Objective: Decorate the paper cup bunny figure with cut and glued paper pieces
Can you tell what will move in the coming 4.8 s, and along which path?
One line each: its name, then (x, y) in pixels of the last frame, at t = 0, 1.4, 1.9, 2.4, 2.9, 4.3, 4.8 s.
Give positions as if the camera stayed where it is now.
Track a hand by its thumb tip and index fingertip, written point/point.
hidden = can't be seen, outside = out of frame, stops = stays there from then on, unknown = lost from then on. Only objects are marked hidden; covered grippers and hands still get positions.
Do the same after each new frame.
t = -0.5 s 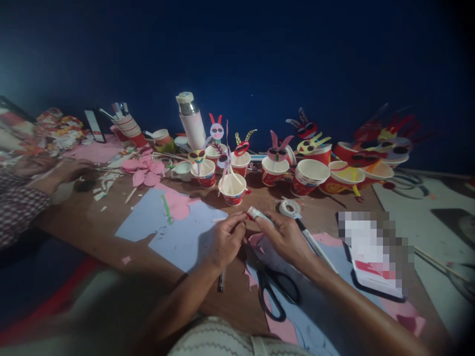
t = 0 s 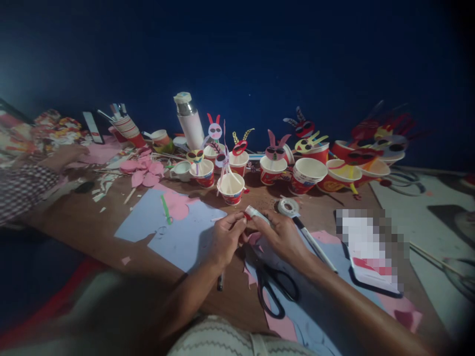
white glue stick: (255, 215) (255, 210) (246, 226) (237, 234) (237, 234) (268, 204) (263, 203)
small red paper piece: (246, 216) (233, 210) (208, 197) (213, 201) (216, 202) (237, 211) (241, 213)
left hand: (247, 219)/(251, 218) (232, 211)/(234, 209) (210, 201)/(208, 200) (216, 202)/(215, 203) (220, 203)/(219, 207) (236, 212)/(239, 211) (241, 215)/(243, 213)
right hand: (256, 217)/(251, 222) (257, 215)/(254, 208) (248, 231)/(240, 225) (241, 241)/(240, 233) (240, 241)/(239, 233) (266, 208)/(270, 208) (263, 209)/(267, 207)

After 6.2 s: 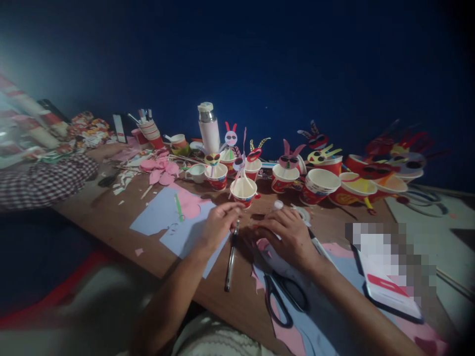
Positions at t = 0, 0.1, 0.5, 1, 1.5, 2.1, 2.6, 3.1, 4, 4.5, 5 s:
red paper cup with pale pink bunny on straws: (243, 193) (243, 193) (243, 193) (245, 193) (250, 199) (252, 198) (253, 198) (251, 198) (252, 195) (252, 196) (238, 194)
left hand: (241, 210)/(245, 207) (230, 201)/(234, 197) (229, 197)/(232, 196) (236, 203)/(237, 203) (243, 210)/(241, 214) (245, 210)/(244, 215) (247, 213)/(245, 218) (247, 213)/(245, 217) (249, 212)/(247, 214) (248, 213)/(245, 215) (230, 206)/(228, 207)
right hand: (262, 229)/(257, 227) (261, 227)/(257, 227) (255, 237)/(250, 238) (252, 237)/(247, 237) (255, 221)/(255, 223) (252, 216)/(250, 220) (252, 216)/(251, 220) (251, 216)/(248, 221) (250, 215)/(251, 220) (249, 217)/(246, 219) (255, 215)/(258, 206)

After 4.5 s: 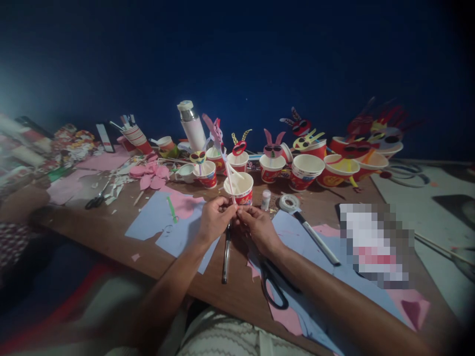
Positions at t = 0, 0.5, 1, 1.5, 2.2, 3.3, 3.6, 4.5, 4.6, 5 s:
red paper cup with pale pink bunny on straws: (239, 189) (225, 189) (227, 199) (230, 198) (229, 198) (231, 198) (230, 199) (231, 196) (227, 196) (224, 193)
left hand: (237, 206)/(234, 208) (218, 202)/(217, 203) (216, 212)/(215, 210) (217, 209)/(219, 206) (216, 209)/(217, 209) (215, 205)/(217, 206) (214, 206)/(216, 211) (218, 217)/(215, 218) (209, 214)/(207, 214) (209, 201)/(209, 201)
right hand: (237, 209)/(236, 213) (242, 207)/(246, 199) (232, 218)/(238, 200) (234, 216)/(238, 200) (232, 216)/(237, 202) (233, 215)/(236, 204) (233, 215)/(236, 204) (232, 214)/(236, 201) (232, 215)/(233, 199) (231, 211)/(232, 196)

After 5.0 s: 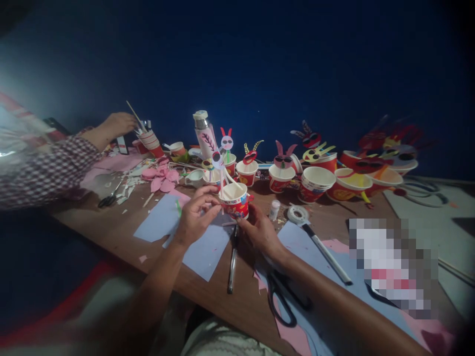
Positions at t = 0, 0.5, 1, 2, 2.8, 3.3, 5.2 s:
white glue stick: (275, 210) (275, 210) (275, 210) (274, 208) (260, 225) (258, 228) (248, 221)
small red paper piece: hidden hidden hidden (239, 213) (242, 226) hidden hidden
left hand: (220, 207)/(220, 207) (229, 204)/(230, 205) (233, 203)/(236, 204) (239, 213)/(235, 211) (241, 224)/(242, 220) (254, 225)/(252, 225) (247, 220)/(246, 220)
right hand: (239, 218)/(241, 203) (240, 219)/(242, 200) (253, 236)/(247, 230) (272, 213)/(273, 206) (261, 229)/(253, 223) (256, 234)/(252, 219) (264, 220)/(253, 237)

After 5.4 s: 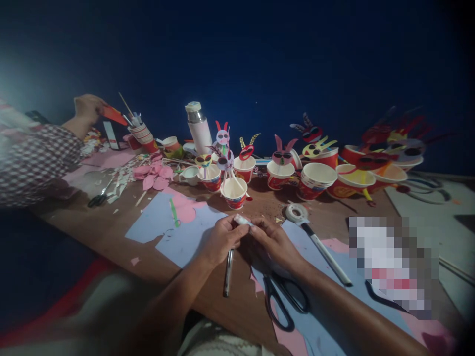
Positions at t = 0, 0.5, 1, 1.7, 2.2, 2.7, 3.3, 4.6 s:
white glue stick: (242, 221) (262, 210) (259, 214) (251, 234) (250, 235) (256, 223) stops
small red paper piece: hidden (229, 224) (232, 223) (241, 224) (248, 225) hidden hidden hidden
left hand: (250, 226)/(249, 223) (230, 215)/(240, 213) (227, 209)/(242, 213) (236, 212)/(258, 221) (242, 222)/(251, 221) (243, 225)/(247, 218) (246, 227)/(246, 221) (247, 227)/(250, 214)
right hand: (252, 228)/(247, 229) (268, 213)/(264, 219) (262, 221)/(261, 215) (255, 238)/(244, 234) (255, 237)/(251, 231) (257, 229)/(255, 222) (257, 231)/(251, 227) (255, 230)/(257, 224)

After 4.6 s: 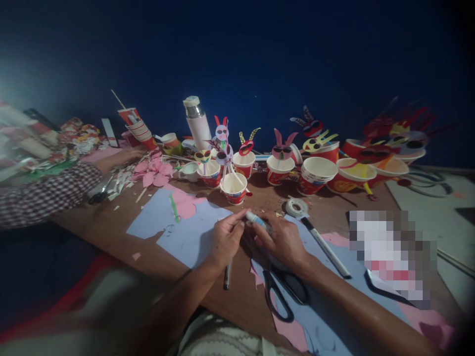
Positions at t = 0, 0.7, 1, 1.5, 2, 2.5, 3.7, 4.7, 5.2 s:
white glue stick: (256, 221) (255, 222) (255, 221) (257, 218) (256, 222) (254, 222) (247, 220) (241, 217) (240, 215)
small red paper piece: hidden hidden hidden hidden (249, 212) hidden hidden (243, 223) (242, 220)
left hand: (247, 222)/(250, 209) (247, 222)/(251, 209) (247, 223)/(250, 208) (245, 223)/(248, 210) (246, 224)/(250, 209) (245, 219)/(247, 212) (248, 221)/(250, 220) (240, 221)/(243, 219) (239, 219)/(242, 217)
right hand: (255, 224)/(257, 219) (254, 224)/(257, 223) (255, 225)/(256, 222) (257, 222)/(257, 218) (254, 223)/(255, 221) (254, 223)/(255, 226) (252, 232)/(251, 214) (256, 222)/(250, 248) (250, 227)/(254, 234)

